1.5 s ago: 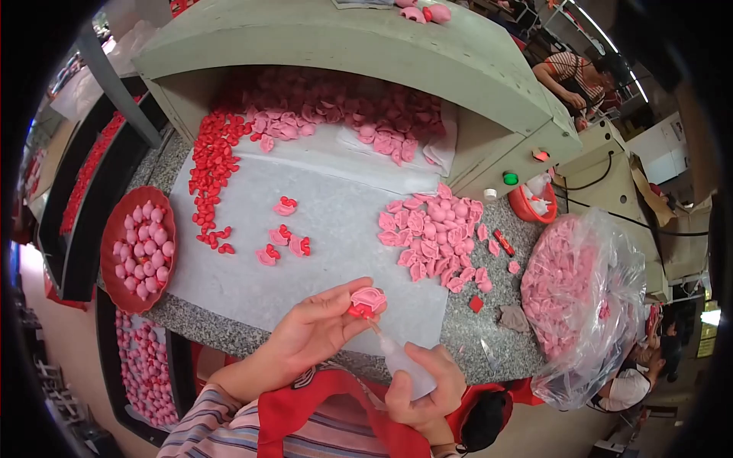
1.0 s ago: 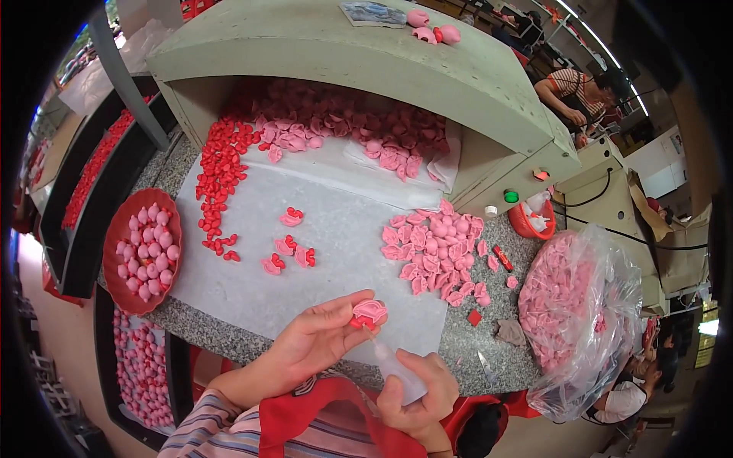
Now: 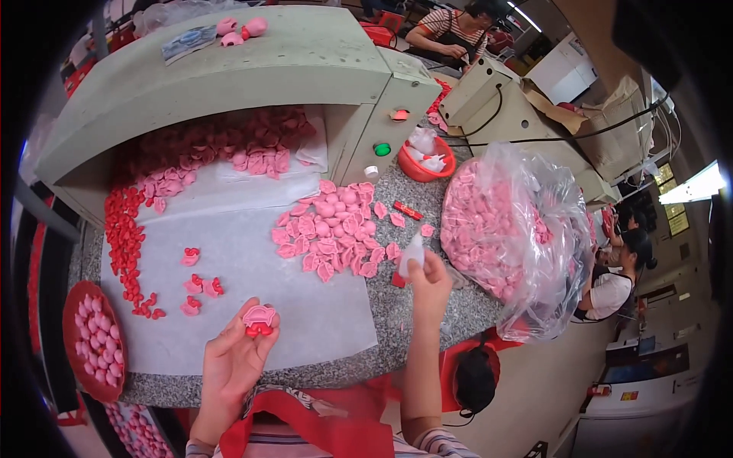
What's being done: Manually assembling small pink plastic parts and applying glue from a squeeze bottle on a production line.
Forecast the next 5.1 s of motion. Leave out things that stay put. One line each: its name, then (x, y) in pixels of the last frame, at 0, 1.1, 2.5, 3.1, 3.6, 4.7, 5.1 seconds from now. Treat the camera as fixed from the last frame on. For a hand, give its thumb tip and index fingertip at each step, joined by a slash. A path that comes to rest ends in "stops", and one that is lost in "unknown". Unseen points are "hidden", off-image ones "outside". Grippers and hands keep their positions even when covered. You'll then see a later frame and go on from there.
translucent glue squeeze bottle: (412, 256) (433, 247) stops
pink toy shell with red feet: (259, 319) (275, 313) (293, 327) (295, 332) (295, 340) (295, 347) (293, 351)
plain pink toy shell half: hidden (313, 326) (303, 333) (302, 338) (302, 344) (302, 350) (299, 354)
left hand: (236, 320)/(254, 298) (248, 313)/(272, 295) (278, 336)/(292, 310) (283, 347)/(289, 314) (295, 359)/(287, 316) (299, 362)/(292, 332) (295, 365)/(292, 339)
right hand: (410, 260)/(413, 250) (318, 321)/(314, 318) (303, 346)/(306, 325) (304, 347)/(307, 332) (303, 350)/(304, 342) (305, 354)/(304, 348) (301, 357)/(299, 354)

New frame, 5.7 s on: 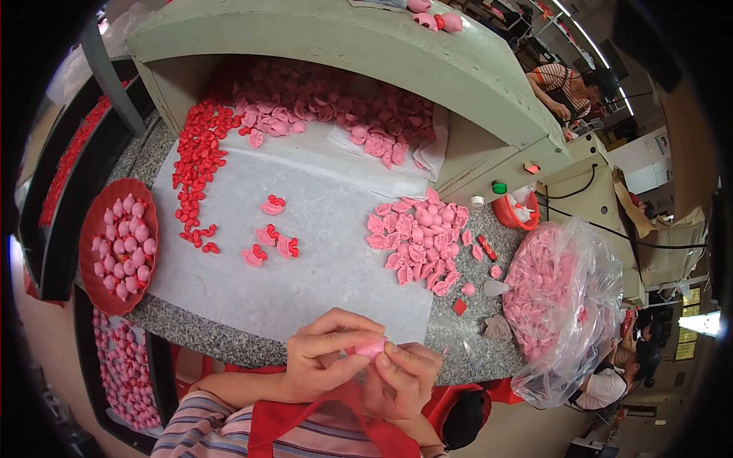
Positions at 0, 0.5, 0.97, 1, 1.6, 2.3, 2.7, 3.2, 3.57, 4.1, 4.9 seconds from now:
pink toy shell with red feet: (366, 346) (359, 348) (354, 352) (353, 352) (360, 343) (357, 335) (350, 335) (356, 334) (357, 327) (353, 316) (350, 323)
plain pink toy shell half: (371, 350) (362, 351) (357, 356) (356, 356) (362, 347) (360, 339) (352, 337) (357, 337) (358, 330) (346, 319) (343, 324)
left hand: (362, 359)/(377, 336) (346, 352)/(365, 336) (337, 355)/(362, 343) (337, 355)/(361, 343) (342, 345)/(355, 332) (350, 346)/(357, 322) (351, 356)/(355, 317) (360, 355)/(361, 322) (358, 343)/(360, 311) (337, 315)/(353, 296) (339, 333)/(354, 308)
right hand: (373, 355)/(380, 356) (352, 362)/(379, 340) (348, 365)/(374, 347) (348, 365)/(374, 347) (352, 358)/(379, 343) (362, 349)/(377, 330) (367, 351)/(377, 331) (370, 338)/(380, 331) (369, 329)/(378, 324) (367, 331)/(389, 320) (352, 334)/(370, 326)

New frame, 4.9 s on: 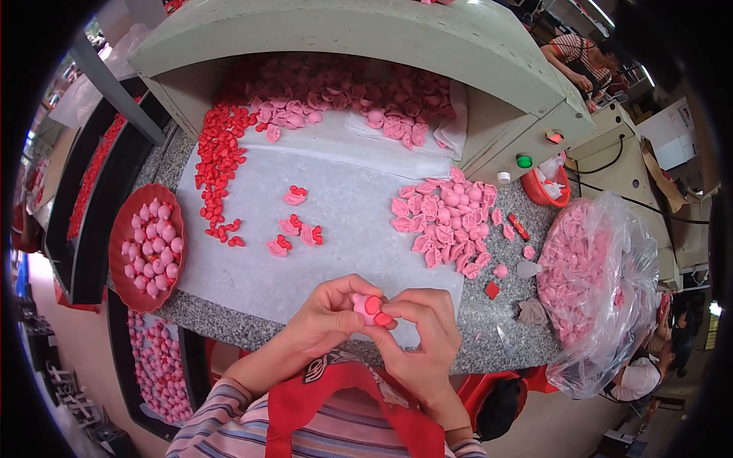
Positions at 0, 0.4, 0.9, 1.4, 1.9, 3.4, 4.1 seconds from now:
pink toy shell with red feet: (371, 308) (369, 305) (363, 305) (389, 274) (386, 264) (392, 292) (390, 288)
plain pink toy shell half: (364, 309) (362, 305) (355, 306) (382, 276) (380, 266) (383, 291) (382, 288)
left hand: (359, 319)/(376, 293) (364, 314)/(378, 292) (364, 316)/(370, 298) (384, 291)/(395, 266) (385, 276)/(388, 257) (385, 304)/(396, 286) (380, 299)/(396, 280)
right hand: (375, 320)/(391, 311) (374, 319)/(390, 306) (370, 324)/(381, 301) (349, 293)/(381, 232) (351, 277)/(389, 217) (358, 289)/(381, 259) (357, 286)/(379, 256)

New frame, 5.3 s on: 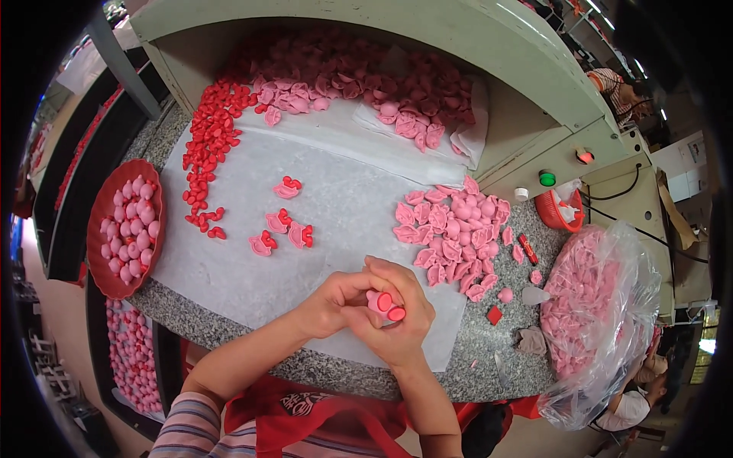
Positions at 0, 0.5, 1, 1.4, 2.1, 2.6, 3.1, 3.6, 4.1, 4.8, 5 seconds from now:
pink toy shell with red feet: (385, 305) (384, 305) (379, 291) (348, 280) (340, 277) (347, 278) (374, 292) (382, 291) (343, 263) (344, 268) (334, 269)
plain pink toy shell half: (377, 303) (377, 301) (373, 287) hidden hidden hidden hidden (374, 290) (340, 269) (343, 276) (336, 276)
left hand: (376, 316)/(391, 299) (373, 321)/(395, 281) (371, 295)/(389, 272) (340, 278)/(364, 259) (327, 273)/(349, 253) (332, 259)/(345, 257) (366, 286)/(386, 264) (370, 299)/(396, 275) (331, 268)/(345, 252) (341, 263)/(350, 250) (339, 272)/(345, 245)
right hand: (352, 301)/(384, 261) (391, 306)/(375, 262) (387, 300)/(371, 259) (361, 284)/(347, 250) (359, 285)/(347, 260) (363, 287)/(354, 275) (384, 293)/(369, 269) (392, 289)/(380, 255) (351, 281)/(351, 239) (327, 294)/(360, 234) (314, 296)/(351, 224)

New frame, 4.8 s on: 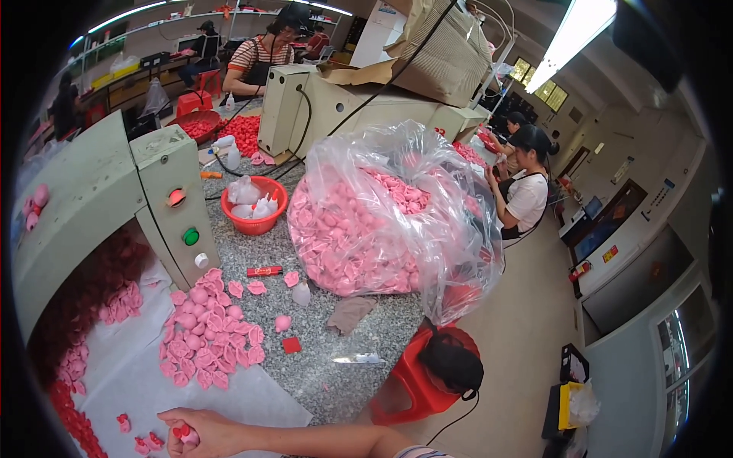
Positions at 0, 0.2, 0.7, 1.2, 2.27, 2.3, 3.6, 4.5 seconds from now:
pink toy shell with red feet: (186, 434) (177, 443) (198, 436) (174, 438) (164, 441) (163, 441) (179, 436) (185, 433)
left hand: (182, 432)/(183, 416) (180, 442)/(171, 421) (206, 444)/(198, 426) (178, 449)/(165, 424) (170, 447)/(161, 424) (171, 446)/(161, 424) (190, 448)/(174, 423) (207, 442)/(179, 423)
right hand: outside/(163, 409) outside/(152, 411) (195, 455)/(174, 422) (193, 445)/(182, 428) (177, 439)/(180, 433) (177, 439)/(181, 433) (192, 442)/(185, 432) outside/(160, 414)

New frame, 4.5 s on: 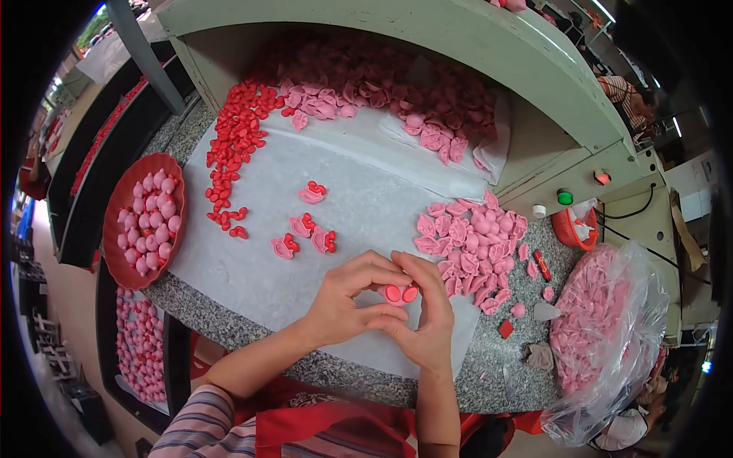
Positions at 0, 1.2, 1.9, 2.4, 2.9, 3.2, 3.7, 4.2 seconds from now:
left hand: (400, 318)/(405, 280) (385, 292)/(400, 268) (384, 289)/(405, 285) (390, 293)/(407, 287) (392, 294)/(408, 285) (388, 295)/(410, 280) (385, 311)/(411, 285) (384, 308)/(409, 282)
right hand: (371, 315)/(406, 257) (403, 300)/(410, 290) (400, 300)/(399, 268) (402, 303)/(398, 274) (402, 305)/(401, 275) (400, 309)/(398, 278) (405, 318)/(414, 259) (407, 315)/(407, 264)

